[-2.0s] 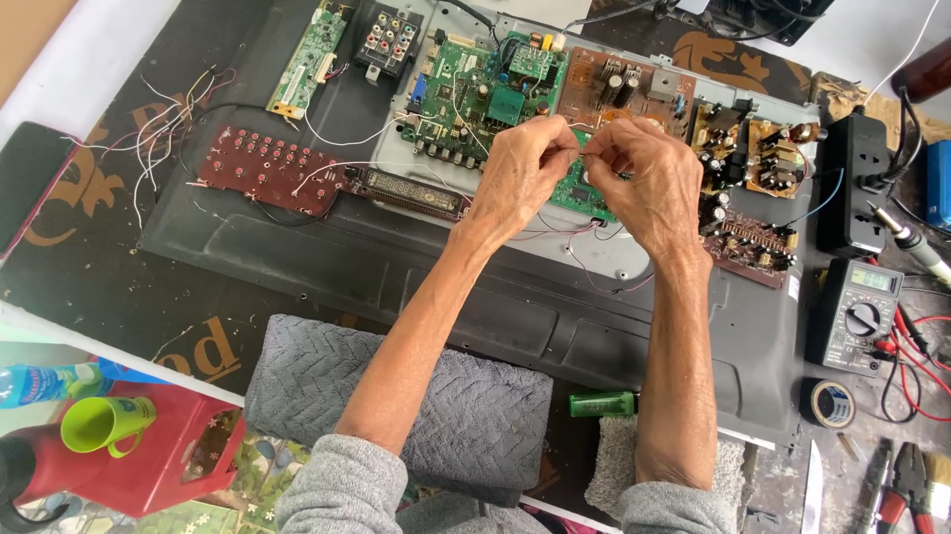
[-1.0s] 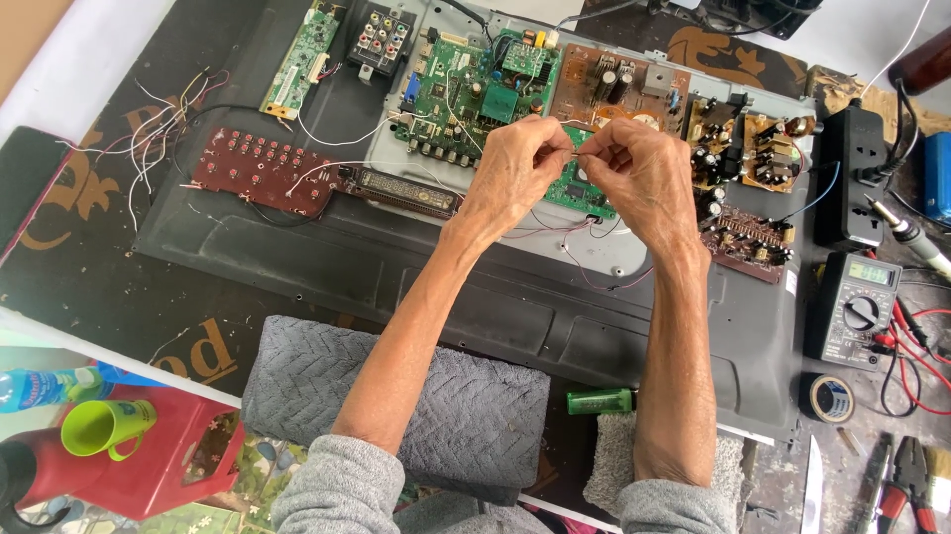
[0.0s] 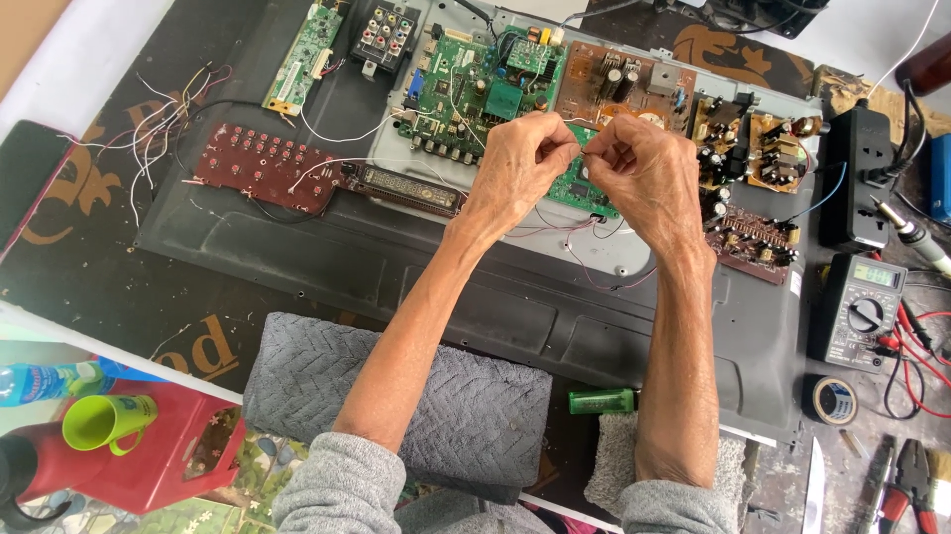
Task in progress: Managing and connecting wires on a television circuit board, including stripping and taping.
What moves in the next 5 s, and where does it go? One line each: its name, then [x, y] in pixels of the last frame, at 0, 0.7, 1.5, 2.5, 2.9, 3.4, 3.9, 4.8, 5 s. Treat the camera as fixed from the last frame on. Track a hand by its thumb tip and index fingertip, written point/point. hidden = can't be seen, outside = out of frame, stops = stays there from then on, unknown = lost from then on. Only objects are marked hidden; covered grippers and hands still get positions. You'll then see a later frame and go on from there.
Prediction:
thin white wire: [581, 151] [576, 150] [583, 125] [591, 129] [586, 125] [585, 125] [583, 121] [562, 111] [562, 111]
left hand: [578, 148]/[574, 151] [577, 152]/[571, 154] [567, 144]/[567, 149] [580, 133]/[578, 145] [579, 142]/[575, 147] [574, 145]/[571, 149] [573, 144]/[568, 147] [589, 149]/[607, 112] [682, 237]/[700, 222]
right hand: [591, 158]/[587, 153] [589, 160]/[582, 158] [583, 150]/[586, 152] [595, 141]/[592, 149] [596, 141]/[594, 148] [594, 141]/[591, 147] [591, 142]/[592, 150] [838, 409]/[845, 413] [814, 421]/[824, 412]

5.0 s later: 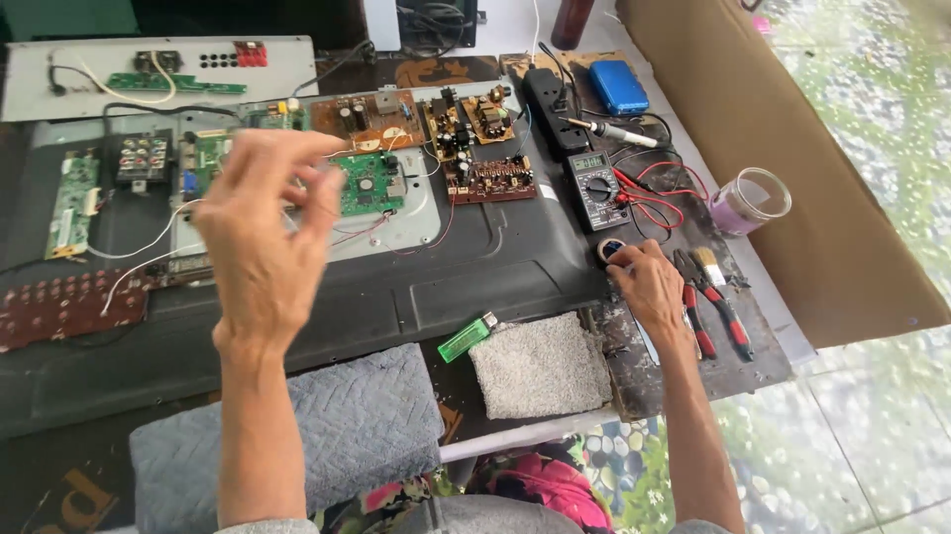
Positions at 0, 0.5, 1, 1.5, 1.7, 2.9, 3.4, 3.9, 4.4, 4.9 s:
black electrical tape roll: [612, 252] [493, 399] [470, 461] [473, 458] [461, 458] [446, 465] [453, 463] [461, 476] [450, 474] [451, 475]
left hand: [332, 161]/[332, 146] [494, 432]/[478, 396] [474, 496]/[468, 482] [470, 507]/[464, 478] [465, 502]/[462, 481] [467, 496]/[450, 506] [462, 498]/[447, 498] [467, 516]/[453, 499] [462, 512]/[449, 505] [467, 509]/[451, 509]
right hand: [611, 272]/[614, 263] [518, 415]/[518, 407] [496, 476]/[489, 464] [481, 488]/[484, 471] [477, 476]/[476, 463] [468, 490]/[463, 473] [479, 494]/[473, 476] [479, 510]/[473, 491] [467, 504]/[461, 484] [480, 495]/[470, 475]

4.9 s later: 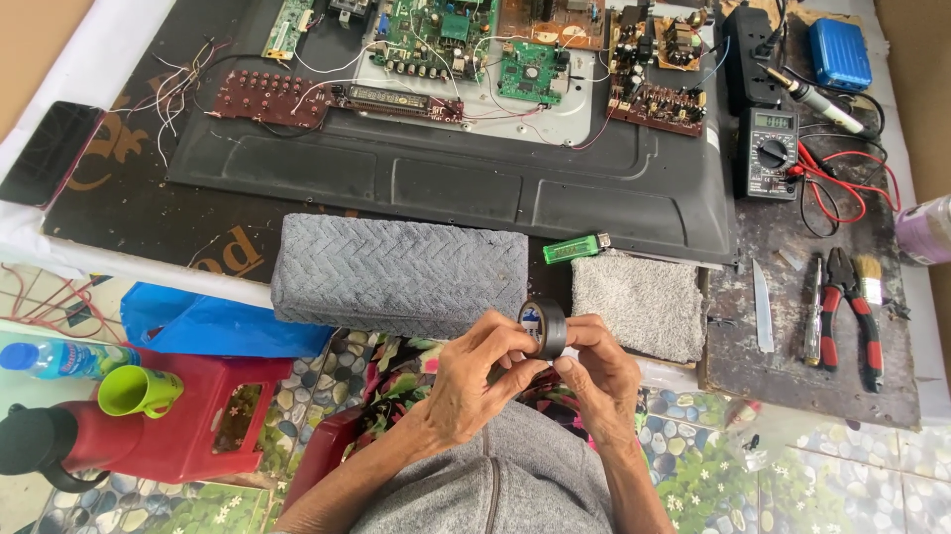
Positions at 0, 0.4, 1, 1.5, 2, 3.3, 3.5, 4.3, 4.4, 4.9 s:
black electrical tape roll: [542, 328] [535, 325] [550, 341] [538, 370] [530, 339] [524, 343] [524, 344] [524, 344] [524, 342] [515, 334]
left hand: [545, 362]/[534, 352] [539, 356]/[527, 351] [536, 365]/[531, 357] [523, 365]/[529, 361] [517, 357]/[529, 340] [488, 366]/[507, 363] [490, 368]/[506, 362] [504, 355]/[510, 333] [505, 350]/[508, 333] [507, 346]/[505, 334]
right hand: [559, 358]/[553, 342] [548, 357]/[541, 342] [564, 358]/[569, 349] [548, 381]/[540, 371] [534, 368]/[535, 356] [521, 377]/[524, 366] [517, 378]/[523, 367] [524, 373]/[530, 360] [527, 367]/[528, 361] [521, 361]/[523, 357]

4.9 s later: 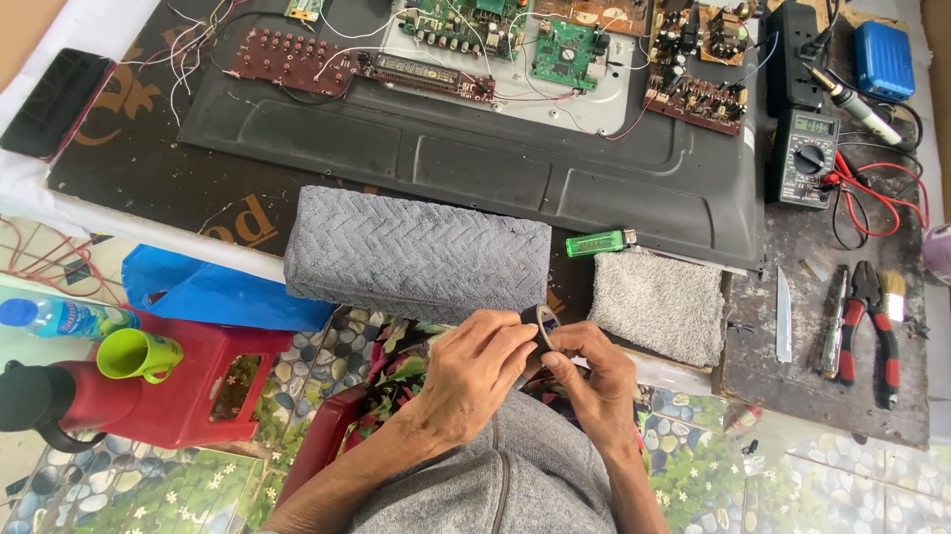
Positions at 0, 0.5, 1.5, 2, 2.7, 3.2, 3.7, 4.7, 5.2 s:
black electrical tape roll: [541, 329] [544, 326] [551, 325] [542, 333] [553, 325] [544, 333] [549, 328] [543, 330] [539, 361]
left hand: [534, 341]/[533, 329] [510, 328]/[518, 343] [527, 333]/[526, 331] [511, 335]/[516, 338] [518, 332]/[522, 334] [500, 342]/[506, 339] [514, 331]/[520, 338] [519, 332]/[518, 333] [517, 364]/[511, 363]
right hand: [544, 357]/[545, 353] [533, 353]/[539, 344] [543, 352]/[553, 344] [543, 355]/[545, 351] [544, 347]/[552, 340] [550, 354]/[553, 352] [541, 352]/[548, 347] [545, 350]/[546, 348] [556, 373]/[556, 383]

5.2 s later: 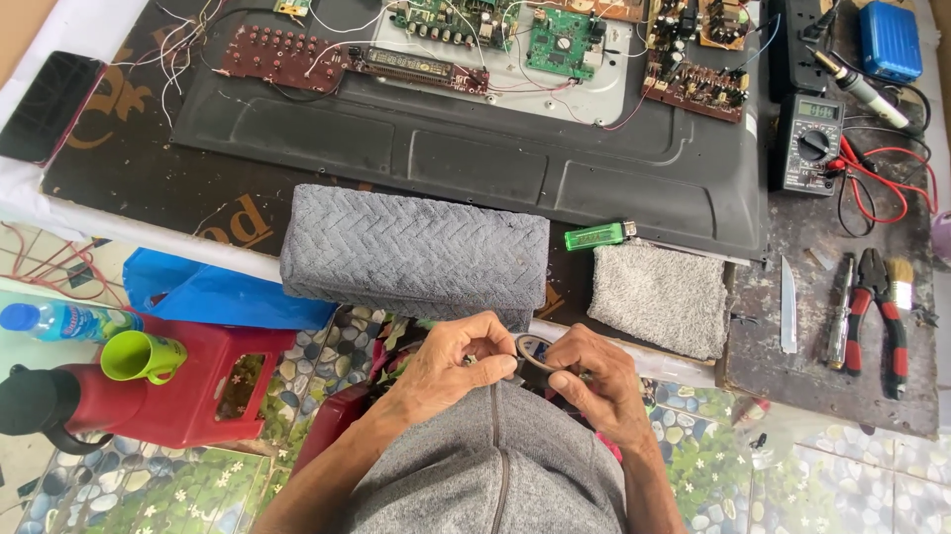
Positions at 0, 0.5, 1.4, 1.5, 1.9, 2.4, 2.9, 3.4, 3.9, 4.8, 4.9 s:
black electrical tape roll: [536, 360] [555, 379] [551, 362] [540, 365] [525, 367] [538, 366] [543, 374] [531, 373] [535, 364] [526, 366] [527, 366]
left hand: [514, 364]/[509, 362] [513, 382]/[509, 387] [511, 359]/[506, 353] [512, 354]/[508, 347] [509, 349]/[504, 352] [530, 351]/[517, 362] [532, 357]/[520, 364] [516, 366]/[522, 353] [532, 353]/[533, 353] [520, 344]/[524, 344] [522, 344]/[526, 343]
right hand: [554, 373]/[555, 383] [581, 383]/[573, 392] [566, 385]/[564, 382] [551, 387]/[552, 383] [530, 386]/[528, 371] [531, 371]/[534, 344] [529, 369]/[534, 366] [538, 363]/[546, 368] [544, 350]/[548, 348] [526, 362]/[531, 340] [532, 353]/[533, 345]

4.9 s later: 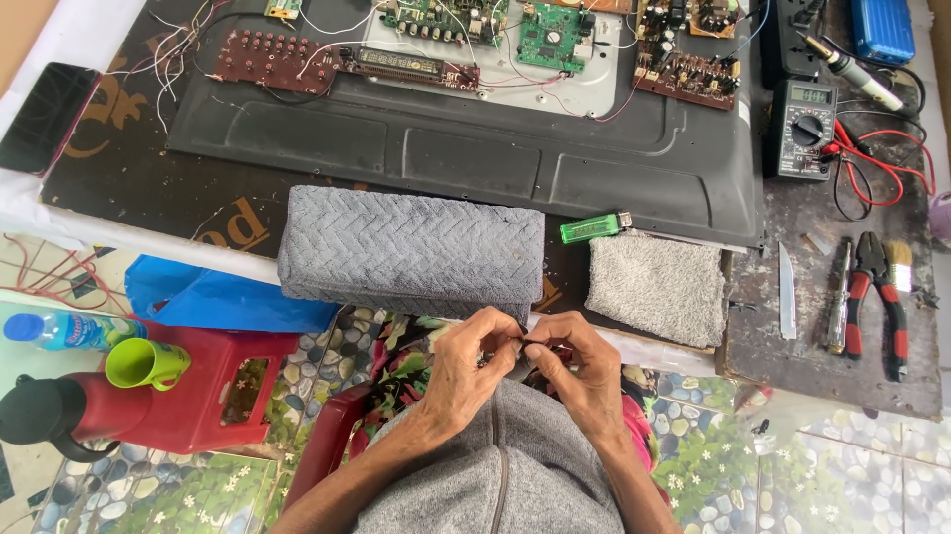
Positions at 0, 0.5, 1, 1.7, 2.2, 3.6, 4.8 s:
black electrical tape roll: [523, 360] [535, 355] [539, 380] [532, 352] [528, 335] [522, 377] [513, 370]
thin silver blade: [786, 292] [786, 292] [786, 292] [784, 278] hidden [549, 352] hidden
left hand: [518, 339]/[521, 338] [536, 367]/[541, 334] [536, 384]/[559, 365] [528, 354]/[545, 334] [524, 336]/[540, 310] [519, 371]/[546, 333] [513, 364]/[535, 315]
right hand: [528, 347]/[529, 339] [553, 329]/[553, 336] [556, 345]/[555, 352] [785, 284]/[805, 287] [811, 282]/[809, 282] [585, 335]/[574, 341] [648, 325]/[620, 318]

